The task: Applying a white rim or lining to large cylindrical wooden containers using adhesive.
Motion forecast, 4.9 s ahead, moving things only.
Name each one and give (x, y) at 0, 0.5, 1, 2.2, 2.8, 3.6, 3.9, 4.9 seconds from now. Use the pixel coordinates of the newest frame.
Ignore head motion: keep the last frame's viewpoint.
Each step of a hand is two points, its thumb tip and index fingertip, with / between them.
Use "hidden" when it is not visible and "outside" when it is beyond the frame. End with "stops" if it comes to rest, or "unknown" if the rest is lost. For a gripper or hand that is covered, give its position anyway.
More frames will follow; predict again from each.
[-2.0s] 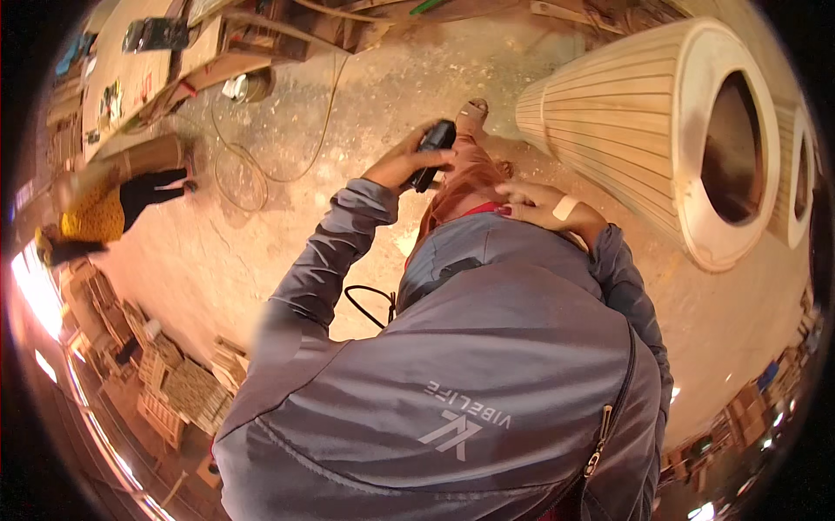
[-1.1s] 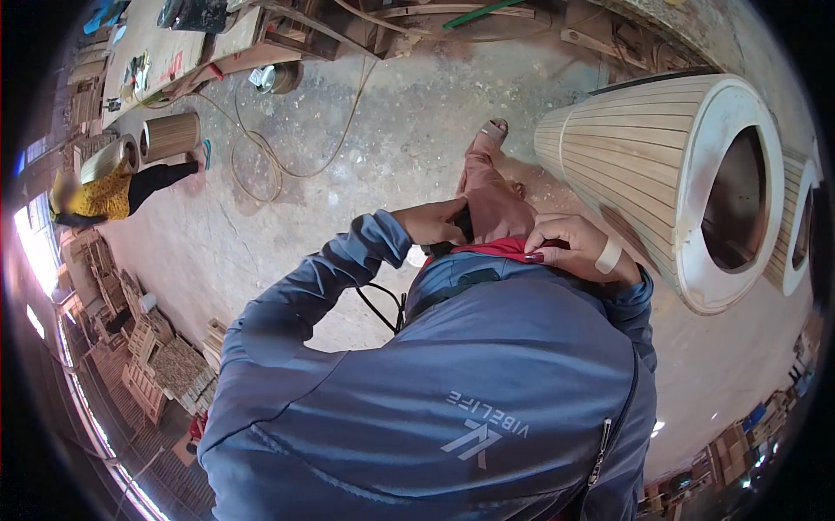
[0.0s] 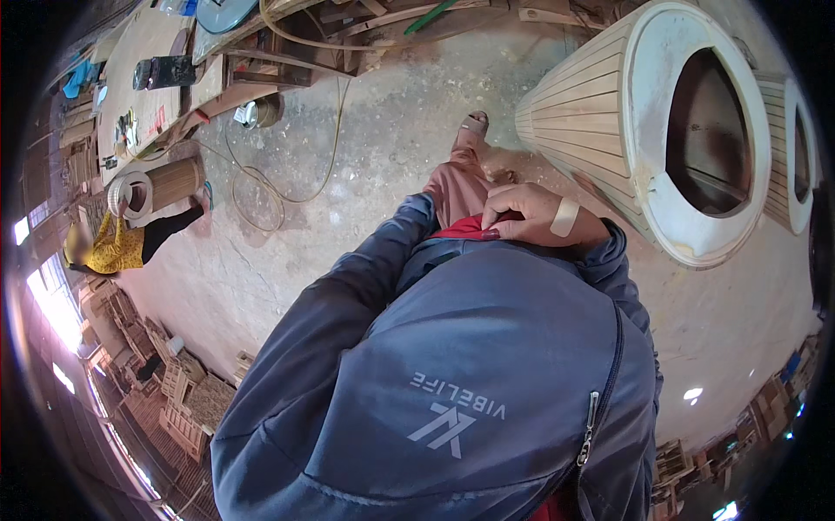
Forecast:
left hand: (468, 207)/(480, 197) (492, 196)/(499, 186) (470, 222)/(475, 208) (466, 214)/(477, 205) (431, 196)/(440, 183) (424, 130)/(429, 115) (574, 100)/(615, 74) (543, 207)/(599, 171)
right hand: (495, 236)/(486, 230) (497, 235)/(494, 229) (495, 236)/(489, 230) (538, 237)/(526, 228) (551, 247)/(540, 244) (564, 240)/(566, 227) (646, 286)/(640, 280) (595, 208)/(636, 149)

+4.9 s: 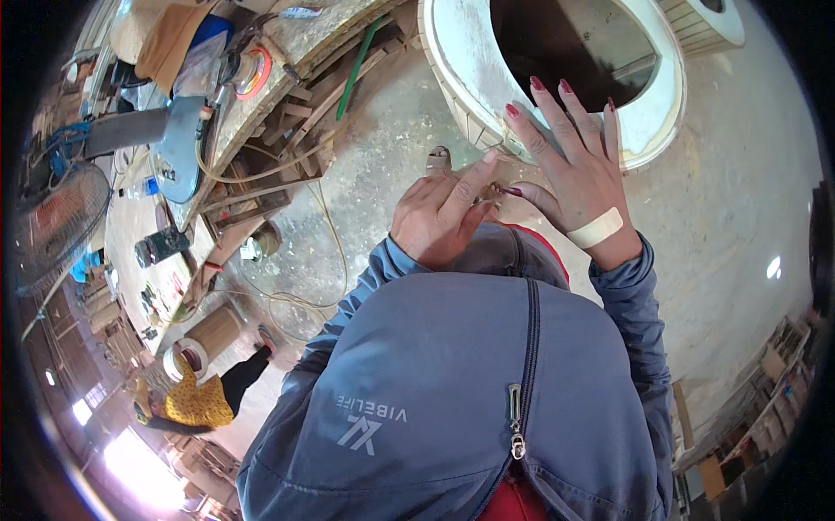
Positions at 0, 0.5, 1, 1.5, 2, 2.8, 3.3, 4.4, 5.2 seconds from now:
left hand: (479, 211)/(492, 153) (464, 199)/(471, 144) (489, 177)/(480, 103) (497, 182)/(504, 114) (469, 156)/(458, 114) (483, 151)/(472, 144) (493, 176)/(504, 118) (530, 391)/(557, 381) (553, 379)/(576, 379)
right hand: (520, 183)/(508, 111) (514, 164)/(496, 94) (532, 169)/(521, 101) (539, 173)/(535, 110) (533, 169)/(527, 106) (577, 153)/(579, 137) (528, 160)/(529, 102) (576, 376)/(547, 332) (725, 364)/(743, 324)

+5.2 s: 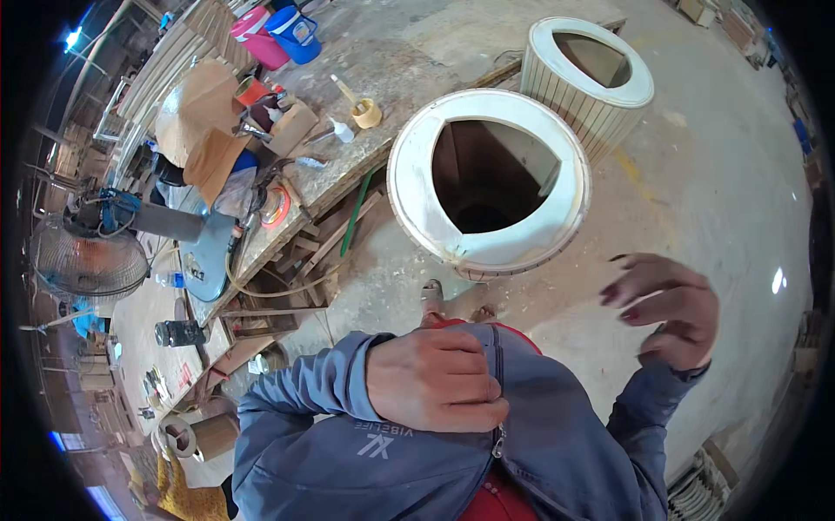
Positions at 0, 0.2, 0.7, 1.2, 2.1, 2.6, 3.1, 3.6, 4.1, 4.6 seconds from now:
left hand: (480, 404)/(497, 401) (492, 399)/(503, 402) (480, 383)/(483, 399) outside (492, 478)/outside (485, 481)/(515, 491) (377, 494)/(434, 498) (423, 284)/(430, 250) (446, 297)/(457, 246) (446, 300)/(453, 250)
right hand: (629, 359)/(622, 320) (567, 382)/(550, 343) (511, 405)/(497, 396) (495, 392)/(485, 391) outside/(497, 500) outside (567, 505)/(523, 510) (558, 462)/(487, 447) (534, 220)/(527, 205) (518, 214)/(518, 206)

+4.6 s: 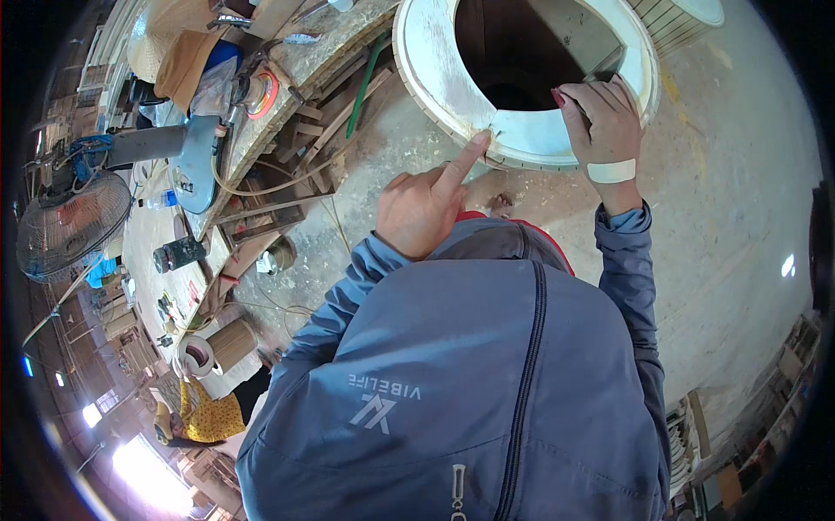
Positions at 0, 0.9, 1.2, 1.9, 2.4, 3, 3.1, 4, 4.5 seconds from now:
left hand: (466, 194)/(480, 132) (467, 189)/(466, 122) (478, 192)/(497, 130) (459, 184)/(445, 117) (468, 184)/(478, 123) (472, 187)/(488, 131) (472, 188)/(489, 129) (253, 507)/(265, 518) (227, 515)/outside
right hand: (566, 98)/(565, 88) (566, 97)/(566, 90) (567, 97)/(566, 90) (499, 173)/(472, 125) (543, 164)/(537, 102) (765, 262)/(770, 254) (767, 289)/(773, 286) outside outside

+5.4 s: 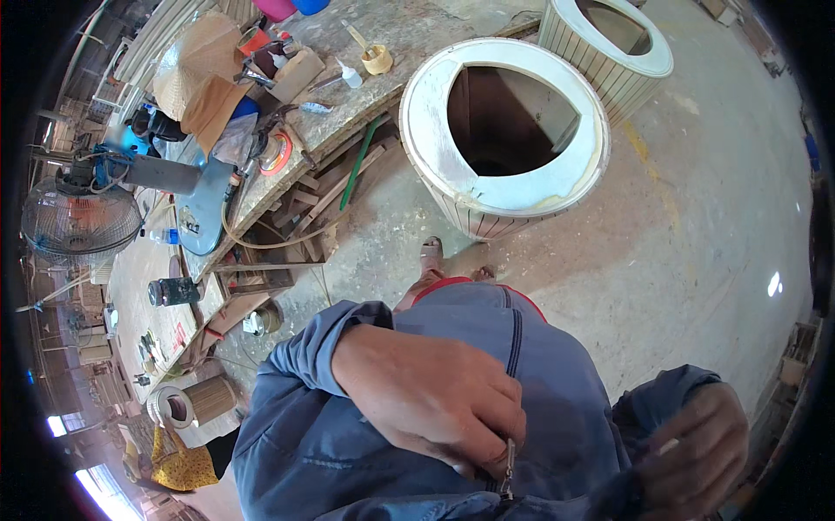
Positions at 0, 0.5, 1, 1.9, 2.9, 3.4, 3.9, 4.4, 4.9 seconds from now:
left hand: (472, 468)/(505, 467) (465, 255)/(477, 240) (451, 244)/(457, 191) (458, 242)/(460, 186) (457, 234)/(464, 185) (457, 244)/(461, 192) (458, 239)/(462, 180) (360, 113)/(362, 101) (302, 49)/(303, 48)
right hand: (650, 496)/(634, 514) (613, 404)/(586, 371) (560, 168)/(553, 158) (542, 157)/(544, 151) (540, 157)/(543, 154) (542, 157)/(544, 152) (541, 157)/(542, 152) (547, 162)/(545, 159) (568, 170)/(567, 167)

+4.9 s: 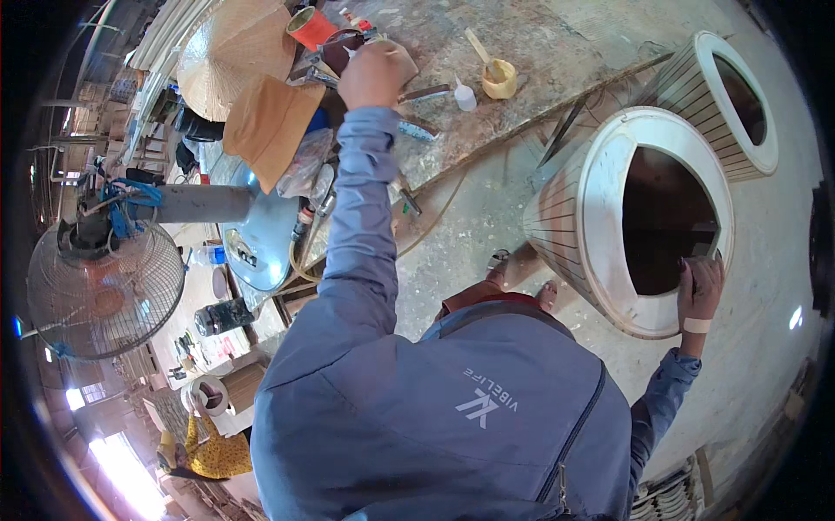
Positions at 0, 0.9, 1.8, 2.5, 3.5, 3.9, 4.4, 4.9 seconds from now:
left hand: (394, 51)/(393, 49) (405, 73)/(394, 65) (575, 324)/(617, 305) (573, 328)/(612, 301) (560, 319)/(589, 287) (569, 321)/(609, 290) (565, 322)/(605, 294) (564, 305)/(602, 277)
right hand: (687, 267)/(686, 262) (681, 259)/(683, 253) (602, 303)/(640, 269) (608, 301)/(642, 269) (601, 302)/(633, 267) (609, 311)/(636, 269) (605, 314)/(637, 270) (595, 304)/(622, 263)

